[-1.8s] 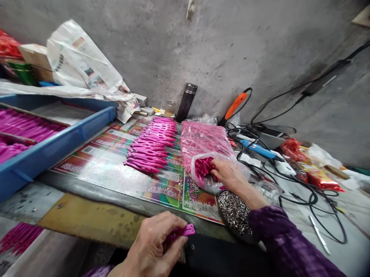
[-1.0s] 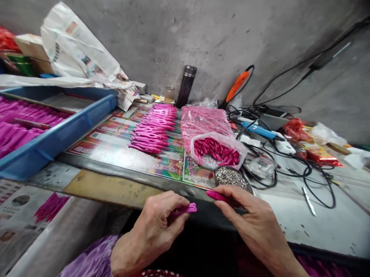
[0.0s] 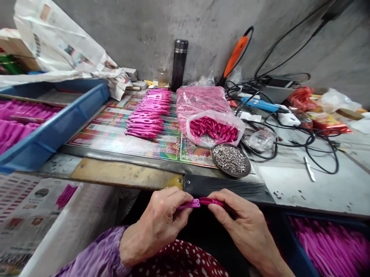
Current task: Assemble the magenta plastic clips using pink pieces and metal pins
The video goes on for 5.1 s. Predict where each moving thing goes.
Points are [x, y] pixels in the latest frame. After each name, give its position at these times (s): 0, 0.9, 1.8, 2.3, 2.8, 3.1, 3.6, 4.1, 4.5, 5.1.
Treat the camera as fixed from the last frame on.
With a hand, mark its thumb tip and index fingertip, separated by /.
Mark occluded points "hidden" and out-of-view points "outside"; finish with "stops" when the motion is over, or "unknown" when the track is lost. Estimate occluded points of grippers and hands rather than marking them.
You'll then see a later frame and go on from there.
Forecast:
pair of pink plastic clip legs: [190, 204] [190, 215] [187, 221] [187, 220] [187, 221] [189, 219] [191, 200] [189, 197] [191, 202] [193, 209]
glossy magenta pointed cap: [210, 202] [203, 213] [198, 219] [198, 219] [198, 220] [200, 218] [203, 199] [200, 196] [202, 200] [200, 209]
left hand: [188, 207]/[195, 206] [189, 216]/[194, 217] [189, 220]/[191, 222] [190, 219]/[191, 221] [191, 218]/[190, 221] [191, 216]/[191, 221] [191, 198]/[195, 200] [188, 193]/[193, 196] [189, 199]/[194, 202] [193, 208]/[194, 212]
right hand: [210, 202]/[207, 204] [200, 216]/[196, 211] [196, 222]/[192, 219] [195, 221]/[192, 218] [196, 222]/[193, 219] [197, 220]/[193, 217] [231, 179]/[228, 177] [236, 175]/[231, 171] [235, 172]/[232, 176] [207, 204]/[207, 212]

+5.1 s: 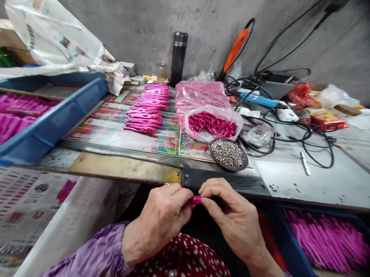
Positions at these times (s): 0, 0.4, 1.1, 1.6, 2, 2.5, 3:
pair of pink plastic clip legs: [191, 201] [192, 202] [193, 194] [188, 190] [188, 190] [185, 198] [187, 201]
glossy magenta pointed cap: [198, 200] [196, 201] [201, 193] [196, 189] [196, 189] [196, 196] [194, 200]
left hand: [191, 200]/[192, 203] [189, 200]/[192, 202] [191, 193]/[195, 194] [185, 189]/[189, 190] [185, 189]/[189, 191] [185, 199]/[188, 199] [188, 200]/[189, 204]
right hand: [204, 195]/[205, 202] [201, 194]/[200, 201] [217, 186]/[213, 183] [229, 167]/[229, 163] [229, 165]/[226, 165] [217, 181]/[216, 187] [202, 197]/[198, 204]

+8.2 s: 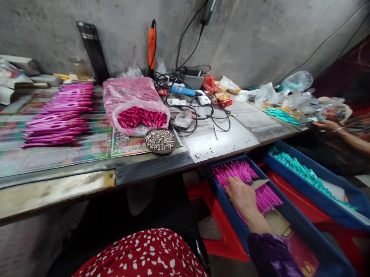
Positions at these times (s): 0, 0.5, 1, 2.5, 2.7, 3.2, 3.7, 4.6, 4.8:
pink plastic clip leg: hidden hidden hidden [100, 206] [100, 205] [97, 197] [86, 144] [107, 185] [107, 194]
pink plastic clip leg: hidden hidden [212, 173] [116, 203] [117, 202] [112, 195] [100, 145] [109, 186] [109, 195]
right hand: [228, 185]/[227, 185] [229, 185]/[229, 188] [210, 178]/[209, 177] [112, 203]/[112, 186] [111, 203]/[113, 185] [106, 194]/[108, 176] [93, 143]/[94, 129] [118, 169]/[116, 165] [117, 177]/[120, 182]

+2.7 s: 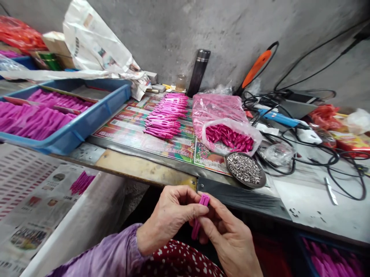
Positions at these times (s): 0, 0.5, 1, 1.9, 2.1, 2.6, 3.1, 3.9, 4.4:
pink plastic clip leg: [198, 213] [201, 206] [218, 159] [211, 199] [210, 209] [217, 179] [204, 176] [204, 180] [210, 201]
pink plastic clip leg: [201, 215] [204, 208] [221, 161] [213, 202] [212, 211] [219, 181] [205, 178] [206, 182] [212, 204]
glossy magenta pointed cap: hidden hidden hidden hidden hidden hidden hidden [248, 158] [241, 207]
left hand: [212, 208]/[202, 209] [215, 198]/[207, 201] [237, 149]/[227, 153] [229, 196]/[218, 196] [230, 206]/[219, 205] [216, 184]/[220, 185] [203, 179]/[208, 178] [205, 183]/[209, 183] [212, 205]/[214, 204]
right hand: [199, 214]/[196, 194] [202, 205]/[199, 185] [219, 159]/[214, 143] [225, 190]/[218, 182] [223, 198]/[218, 201] [223, 178]/[220, 181] [236, 142]/[232, 144] [242, 159]/[241, 157] [232, 207]/[233, 202]

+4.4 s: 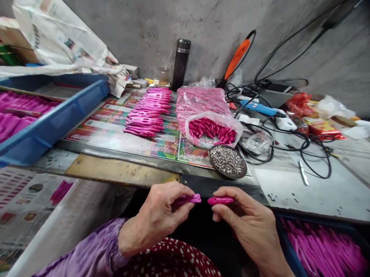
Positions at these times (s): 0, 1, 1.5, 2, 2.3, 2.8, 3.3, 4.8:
pink plastic clip leg: [191, 198] [187, 208] [190, 210] [186, 213] [185, 216] [185, 221] [184, 219] [187, 204]
pink plastic clip leg: [193, 201] [188, 210] [191, 213] [187, 214] [186, 218] [186, 222] [185, 220] [188, 206]
glossy magenta pointed cap: [220, 201] [208, 205] [205, 209] [200, 210] [197, 215] [196, 220] [195, 217] [199, 204]
left hand: [192, 202]/[195, 200] [187, 211]/[190, 212] [185, 210]/[191, 211] [186, 213]/[191, 213] [186, 218]/[190, 219] [186, 222]/[188, 226] [187, 218]/[187, 221] [186, 203]/[192, 205]
right hand: [211, 202]/[213, 196] [202, 206]/[202, 201] [202, 203]/[200, 211] [195, 212]/[192, 209] [196, 218]/[192, 213] [194, 222]/[189, 219] [193, 220]/[188, 215] [231, 174]/[228, 177]

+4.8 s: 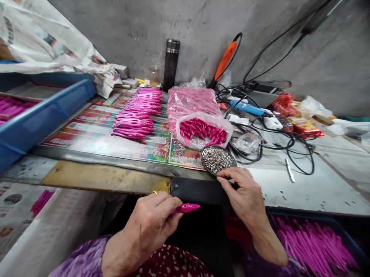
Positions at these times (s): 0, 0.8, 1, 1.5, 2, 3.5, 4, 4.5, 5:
glossy magenta pointed cap: [190, 208] [185, 214] [184, 214] [185, 207] [186, 200] [185, 211] [185, 213] [184, 208] [180, 202]
left hand: [177, 208]/[183, 209] [178, 213]/[181, 217] [174, 213]/[180, 218] [177, 211]/[184, 210] [176, 200]/[180, 201] [178, 213]/[179, 216] [179, 214]/[179, 217] [177, 210]/[178, 214] [174, 206]/[176, 210]
right hand: [222, 174]/[219, 178] [192, 208]/[190, 217] [191, 209]/[186, 217] [192, 217]/[183, 209] [222, 177]/[221, 172] [194, 205]/[192, 214] [192, 209]/[189, 218] [191, 208]/[186, 214] [185, 210]/[178, 209]

